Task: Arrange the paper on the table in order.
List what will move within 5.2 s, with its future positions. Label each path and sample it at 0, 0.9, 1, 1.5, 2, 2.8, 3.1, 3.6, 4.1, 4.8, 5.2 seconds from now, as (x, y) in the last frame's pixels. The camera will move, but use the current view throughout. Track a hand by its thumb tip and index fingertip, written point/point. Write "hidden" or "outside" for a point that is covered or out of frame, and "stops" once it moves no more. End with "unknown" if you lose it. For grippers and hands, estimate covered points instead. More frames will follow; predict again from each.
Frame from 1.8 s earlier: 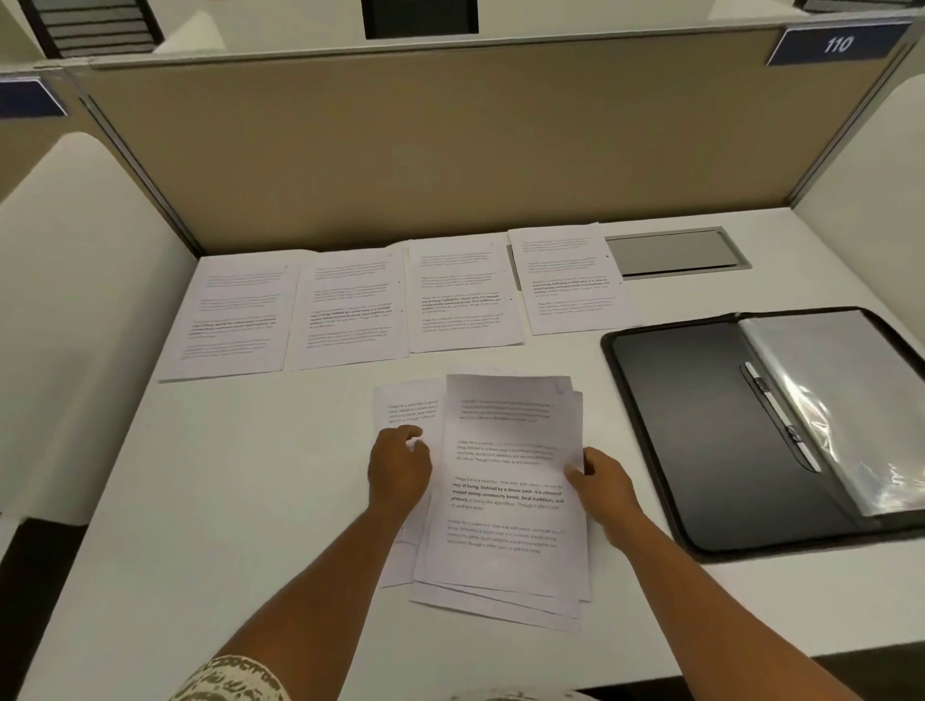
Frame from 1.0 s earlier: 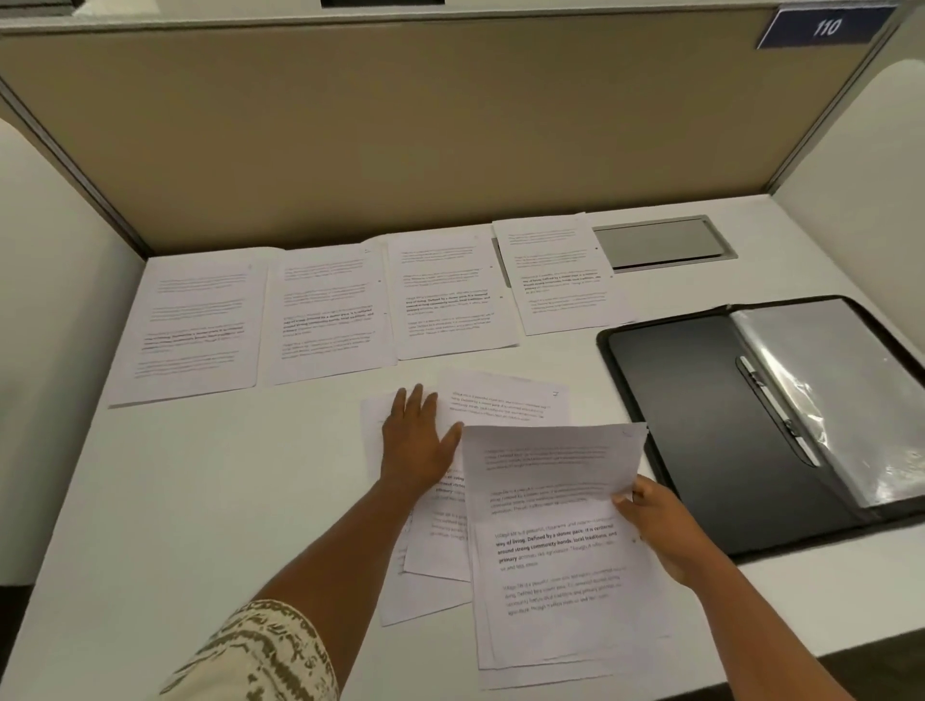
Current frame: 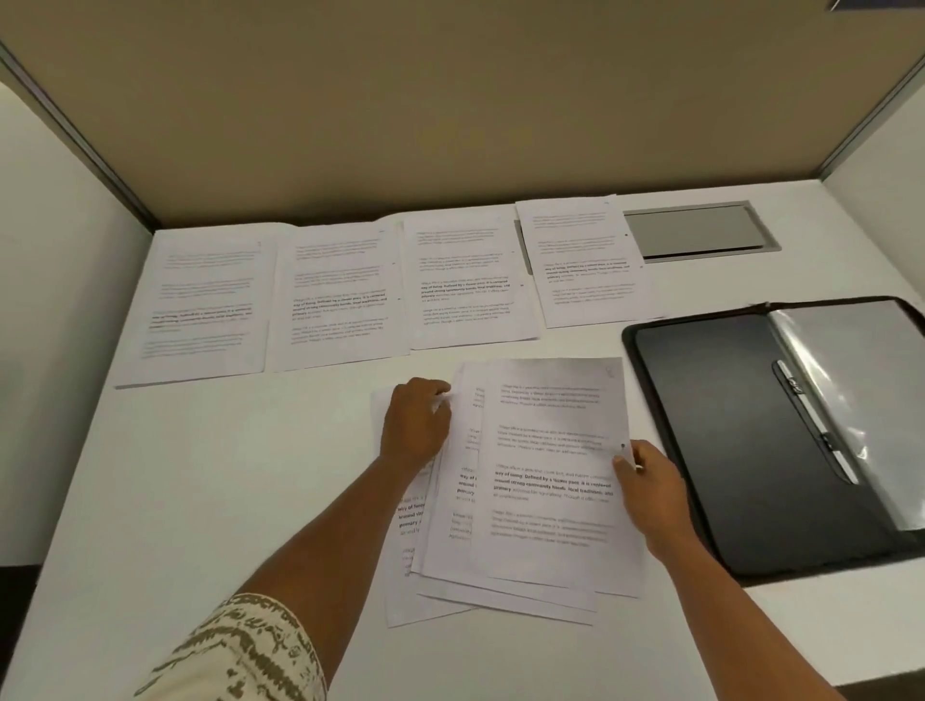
printed sheet numbered 5: hidden (464, 501) (459, 500) (454, 515) (464, 487) (429, 454) (382, 475) (376, 474) (469, 398) (618, 284) (692, 237)
printed sheet numbered 8: (555, 473) (567, 526) (562, 518) (553, 540) (559, 537) (569, 503) (562, 500) (555, 512) stops
left hand: (444, 400)/(446, 387) (478, 418)/(476, 384) (485, 412)/(485, 400) (495, 435)/(493, 420) (450, 386)/(460, 391) (377, 367)/(390, 385) (339, 370)/(348, 389) (342, 357)/(359, 366) (374, 343)/(399, 337) (580, 303)/(574, 294) (652, 273)/(651, 272)
right hand: (618, 455)/(609, 455) (606, 485)/(618, 491) (605, 483)/(612, 480) (604, 453)/(599, 438) (609, 465)/(605, 452) (629, 441)/(629, 420) (605, 429)/(632, 397) (435, 454)/(436, 419) (541, 377)/(533, 367) (698, 337)/(687, 330) (759, 293)/(750, 291)

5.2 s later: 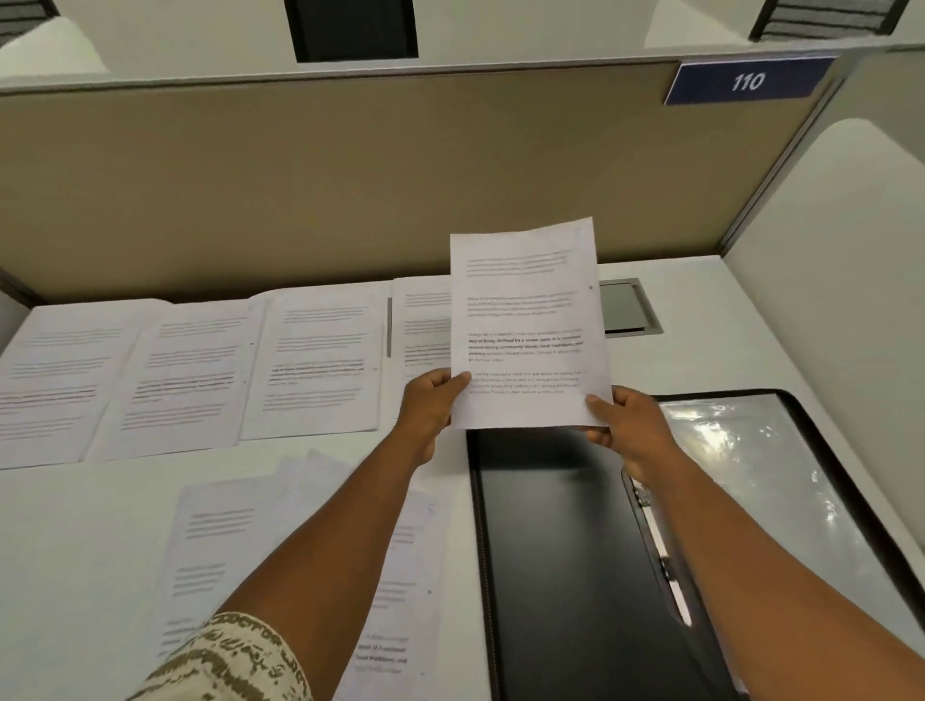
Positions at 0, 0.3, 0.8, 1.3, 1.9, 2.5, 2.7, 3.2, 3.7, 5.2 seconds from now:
printed sheet numbered 5: (526, 330) (556, 317) (578, 332) (572, 331) stops
printed sheet numbered 6: hidden hidden hidden hidden hidden hidden hidden hidden (159, 602) (256, 473)
printed sheet numbered 8: (383, 614) (383, 614) (383, 614) (383, 614) (383, 614) (383, 614) (364, 611) (353, 617) (379, 620) (308, 542)
left hand: (467, 372)/(469, 370) (505, 361)/(507, 368) (537, 364)/(523, 347) (542, 373)/(537, 360) (464, 423)/(457, 409) (273, 561)/(266, 544) (259, 570)/(250, 548) (245, 576)/(249, 556) (156, 535)/(173, 533) (208, 452)/(228, 456)
right hand: (588, 394)/(588, 388) (620, 364)/(617, 362) (640, 366)/(642, 375) (623, 364)/(650, 333) (505, 442)/(504, 433) (410, 609)/(437, 578) (399, 623)/(434, 596) (399, 626)/(397, 637) (414, 641)/(418, 646) (391, 463)/(387, 469)

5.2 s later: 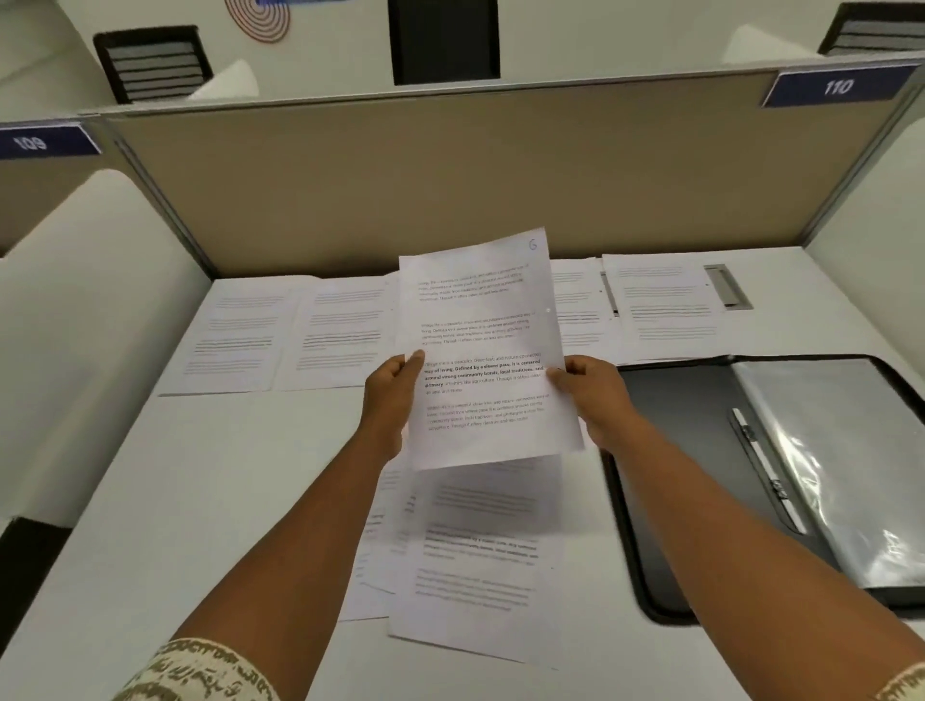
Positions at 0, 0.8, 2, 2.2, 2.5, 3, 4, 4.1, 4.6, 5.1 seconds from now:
printed sheet numbered 6: (486, 351) (699, 310) (758, 311) (754, 313) (760, 310) (764, 301) stops
printed sheet numbered 8: (481, 549) (481, 549) (481, 549) (481, 549) (481, 549) (481, 549) (481, 549) (481, 549) (479, 531) (487, 531)
left hand: (424, 353)/(432, 360) (703, 334)/(700, 333) (750, 336)/(755, 334) (762, 336)/(755, 337) (758, 332)/(760, 332) (685, 359)/(696, 350) (444, 490)/(440, 476) (419, 503)/(413, 488) (415, 496)/(409, 483) (377, 475)/(383, 475)
right hand: (552, 375)/(548, 381) (818, 366)/(809, 359) (837, 339)/(836, 315) (808, 344)/(805, 330) (799, 336)/(805, 316) (731, 364)/(721, 349) (571, 512)/(585, 506) (549, 517)/(564, 508) (535, 502)/(545, 493) (551, 503)/(544, 514)

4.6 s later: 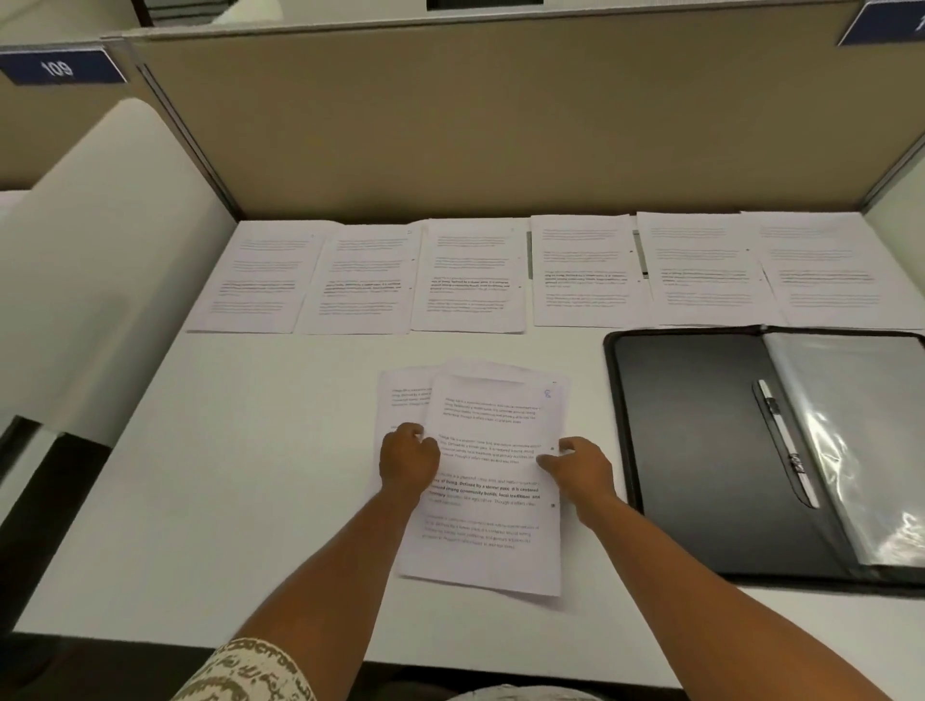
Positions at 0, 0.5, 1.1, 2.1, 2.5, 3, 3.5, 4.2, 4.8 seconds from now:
printed sheet numbered 7: hidden (411, 434) (326, 413) (228, 421) (189, 420) (177, 422) (184, 421) stops
printed sheet numbered 8: (487, 480) (500, 481) (498, 485) (478, 470) (478, 470) (478, 470) (478, 470) (510, 476) (468, 434)
left hand: (427, 442)/(422, 430) (391, 419)/(397, 421) (253, 415)/(263, 408) (162, 438)/(146, 425) (181, 444)/(171, 418) (186, 453)/(172, 421) (237, 442)/(242, 417) (415, 467)/(413, 431) (397, 419)/(395, 406)
right hand: (543, 457)/(555, 449) (559, 459)/(551, 469) (462, 470)/(470, 443) (300, 432)/(292, 433) (254, 436)/(252, 436) (248, 433)/(252, 444) (333, 425)/(331, 431) (549, 481)/(583, 471) (528, 413)/(526, 433)

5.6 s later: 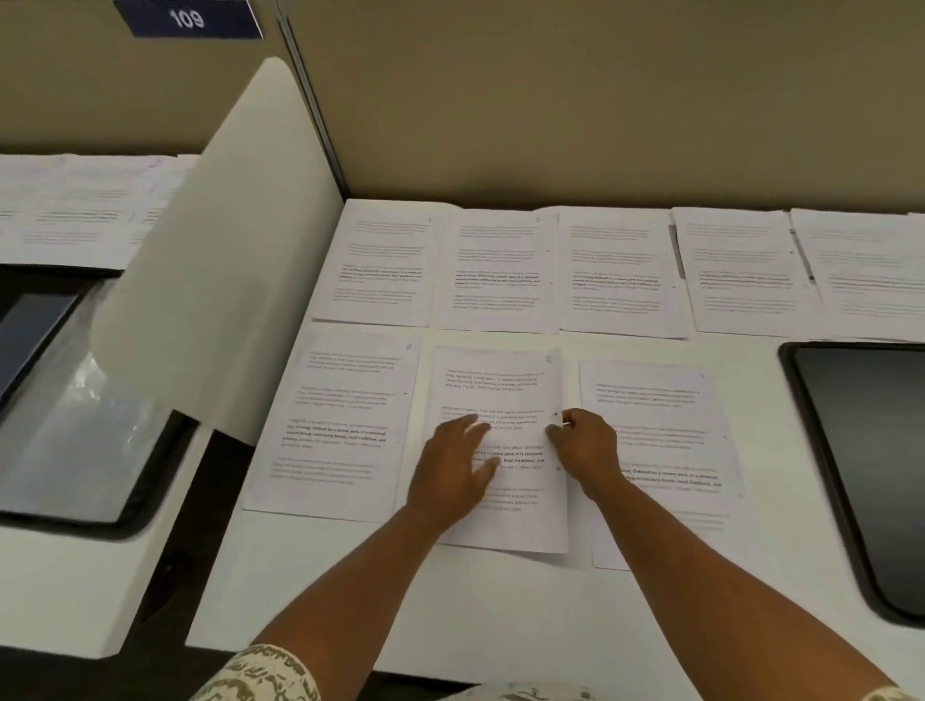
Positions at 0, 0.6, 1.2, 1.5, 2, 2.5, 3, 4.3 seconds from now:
printed sheet numbered 1: (380, 264) (380, 264) (380, 264) (380, 264) (380, 264) (381, 265) (379, 265) (419, 257)
left hand: (496, 455)/(484, 423) (518, 464)/(501, 430) (516, 458)/(502, 421) (492, 429)/(486, 408) (384, 328)/(387, 328) (345, 303)/(325, 289) (336, 305)/(320, 284) (351, 314)/(353, 307)
right hand: (553, 427)/(552, 428) (630, 467)/(643, 434) (627, 453)/(635, 428) (565, 418)/(565, 398) (458, 325)/(457, 318) (419, 293)/(417, 296) (412, 296)/(419, 295) (481, 313)/(485, 317)

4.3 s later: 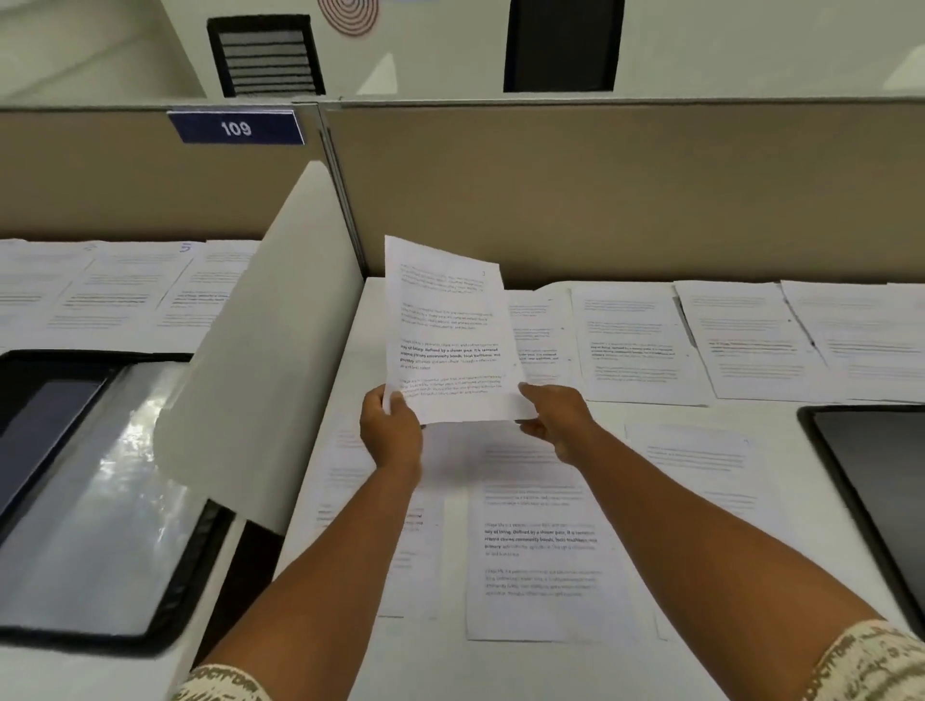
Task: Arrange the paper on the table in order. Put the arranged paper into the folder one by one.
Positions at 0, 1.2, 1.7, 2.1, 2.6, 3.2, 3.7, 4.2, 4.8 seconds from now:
printed sheet numbered 1: (452, 335) (755, 588) outside outside outside outside outside outside outside
left hand: (393, 394)/(394, 387) (706, 658)/(706, 636) outside outside outside outside outside outside outside
right hand: (520, 390)/(521, 393) outside/(886, 697) outside outside outside outside outside outside outside

